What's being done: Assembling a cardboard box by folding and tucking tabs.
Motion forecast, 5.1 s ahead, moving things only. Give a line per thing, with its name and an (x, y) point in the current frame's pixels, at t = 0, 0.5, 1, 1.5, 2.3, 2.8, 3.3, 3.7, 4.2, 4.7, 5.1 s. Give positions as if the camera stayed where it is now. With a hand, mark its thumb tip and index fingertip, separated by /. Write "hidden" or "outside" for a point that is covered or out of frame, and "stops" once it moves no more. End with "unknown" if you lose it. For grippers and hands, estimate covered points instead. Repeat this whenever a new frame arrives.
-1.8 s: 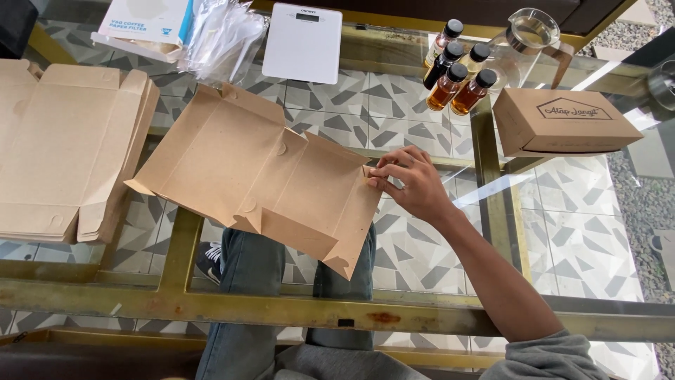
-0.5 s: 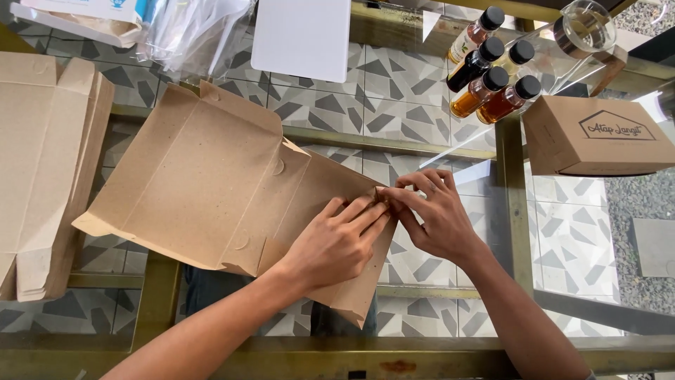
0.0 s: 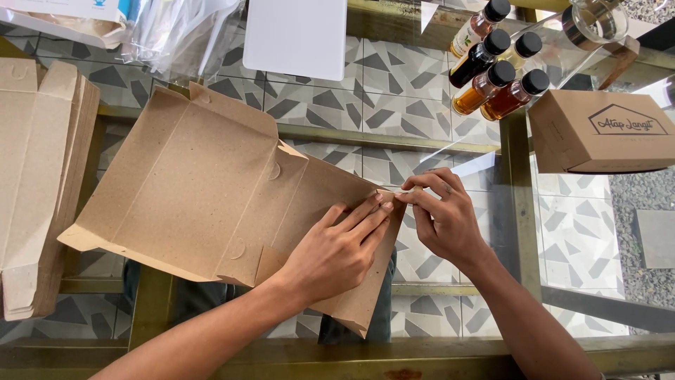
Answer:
brown cardboard folding box: (251, 203) (250, 204) (251, 204) (255, 206) (255, 206) (255, 206) (248, 201) (261, 204) (319, 250) (344, 268) (339, 274)
left hand: (371, 245)/(389, 224) (373, 245)/(393, 223) (371, 245)/(393, 225) (377, 349)/(415, 357) (151, 366)/(135, 328) (167, 296)/(126, 267) (147, 313)/(119, 281) (187, 333)/(167, 298) (225, 298)/(228, 255) (292, 274)/(295, 218) outside
right hand: (416, 194)/(397, 199) (424, 190)/(399, 200) (425, 187)/(400, 198) (424, 192)/(408, 179) (390, 292)/(394, 265) (370, 308)/(369, 261) (351, 369)/(354, 294) (332, 363)/(332, 355) outside outside outside

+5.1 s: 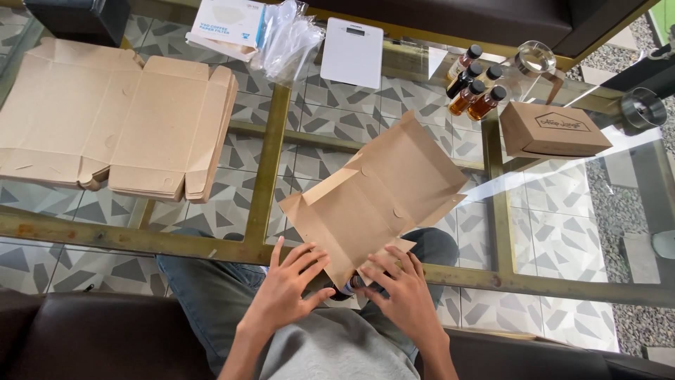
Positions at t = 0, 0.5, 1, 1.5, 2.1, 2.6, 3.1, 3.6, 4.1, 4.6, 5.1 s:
brown cardboard folding box: (374, 201) (379, 187) (397, 163) (406, 138) (397, 117) (410, 109) (419, 108) (422, 109) stops
left hand: (335, 291)/(329, 263) (322, 257)/(326, 244) (358, 194)/(361, 191) (387, 86)/(398, 84) (379, 43)/(385, 39) (386, 85)/(390, 41) (383, 81)/(390, 51) (392, 87)/(397, 57) (404, 70)/(403, 49) (392, 68)/(396, 66) (393, 83)/(399, 66)
right hand: (360, 290)/(363, 273) (354, 245)/(358, 238) (382, 197)/(379, 185) (420, 137)/(419, 109) (412, 88)/(413, 74) (428, 72)/(415, 59) (435, 87)/(411, 70) (430, 85)/(410, 71) (425, 81)/(412, 68) (436, 95)/(412, 77) (423, 84)/(411, 77)

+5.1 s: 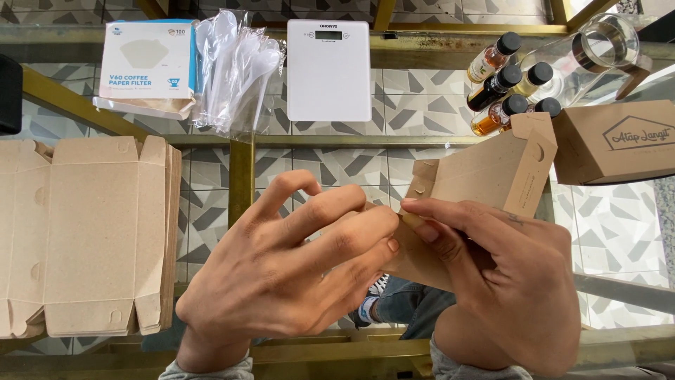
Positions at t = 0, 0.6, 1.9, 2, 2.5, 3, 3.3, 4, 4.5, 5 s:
brown cardboard folding box: (443, 206) (440, 227) (427, 246) (427, 248) (429, 186) (402, 137) (318, 211) (262, 225) (239, 230) (234, 238)
left hand: (382, 252)/(387, 236) (386, 256)/(391, 224) (374, 281)/(402, 208) (375, 281)/(400, 199) (298, 297)/(218, 81) (287, 227)/(296, 156) (314, 272)/(308, 188) (342, 215)/(341, 195) (319, 203)/(335, 176) (320, 217)/(348, 175)
right hand: (437, 220)/(413, 208) (434, 222)/(409, 213) (458, 248)/(409, 252) (440, 255)/(402, 244) (580, 260)/(599, 187) (640, 116)/(594, 81) (529, 250)/(550, 81) (378, 246)/(383, 170) (378, 209)/(385, 173) (386, 224)/(358, 209)

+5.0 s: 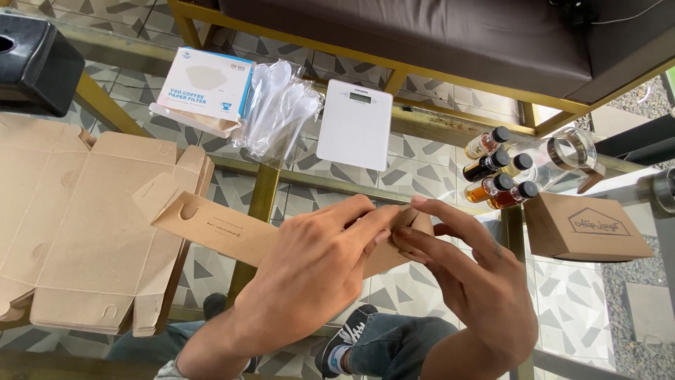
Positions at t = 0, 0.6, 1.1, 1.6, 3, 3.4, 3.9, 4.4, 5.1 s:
brown cardboard folding box: (295, 241) (297, 242) (301, 242) (306, 241) (348, 221) (414, 206) (428, 180) (433, 292) outside
left hand: (371, 235)/(401, 205) (371, 238)/(396, 220) (375, 244)/(398, 229) (394, 249)/(403, 234) (410, 260)/(403, 218) (364, 209)/(330, 138) (346, 239)/(285, 235) (357, 330)/(335, 251) outside
right hand: (423, 249)/(403, 233) (430, 262)/(409, 248) (425, 268)/(410, 254) (419, 274)/(416, 243) (436, 256)/(441, 243) (519, 213)/(507, 230) (585, 214)/(561, 231) (547, 325)/(529, 308) outside

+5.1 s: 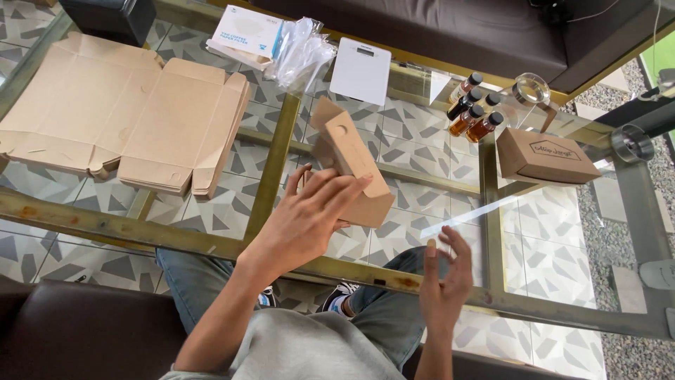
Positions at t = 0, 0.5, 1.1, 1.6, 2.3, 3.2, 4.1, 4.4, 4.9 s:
brown cardboard folding box: (348, 169) (376, 228) (364, 238) (369, 233) (372, 214) (370, 236) stops
left hand: (339, 218)/(365, 180) (321, 254)/(350, 215) (325, 258)/(330, 225) (340, 259)/(342, 239) (351, 231)/(353, 231) (339, 272)/(348, 262) stops
right hand: (432, 247)/(445, 228) (362, 274)/(383, 229) (380, 263)/(391, 258) (361, 303)/(385, 254) (383, 263)/(400, 247) (365, 307)/(370, 306) (368, 303)/(355, 299) (359, 298)/(354, 294) (361, 301)/(360, 295)

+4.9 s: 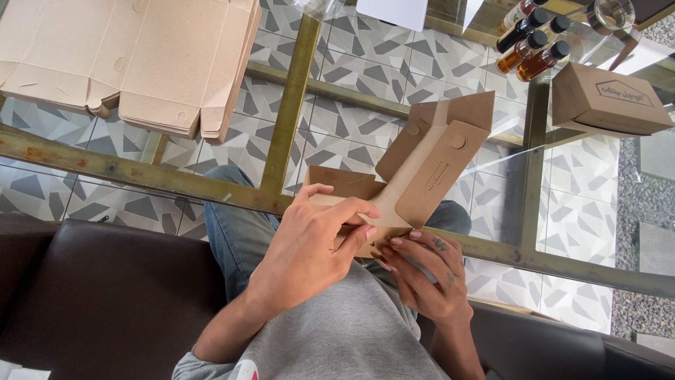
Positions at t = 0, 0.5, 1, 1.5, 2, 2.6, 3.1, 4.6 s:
brown cardboard folding box: (399, 188) (401, 188) (405, 190) (418, 176) (393, 184) (309, 178) (367, 184) (383, 174)
left hand: (371, 231)/(376, 220) (376, 232)/(377, 232) (373, 230)/(374, 235) (352, 257)/(333, 176) (351, 219)/(303, 138) (385, 219)/(410, 187) (368, 234)/(352, 175) (396, 224)/(383, 196)
right hand: (388, 261)/(387, 255) (389, 255)/(396, 248) (398, 256)/(398, 228) (424, 256)/(428, 238) (459, 219)/(442, 204) (374, 261)/(434, 194) (431, 244)/(454, 212) (429, 206)/(431, 196)

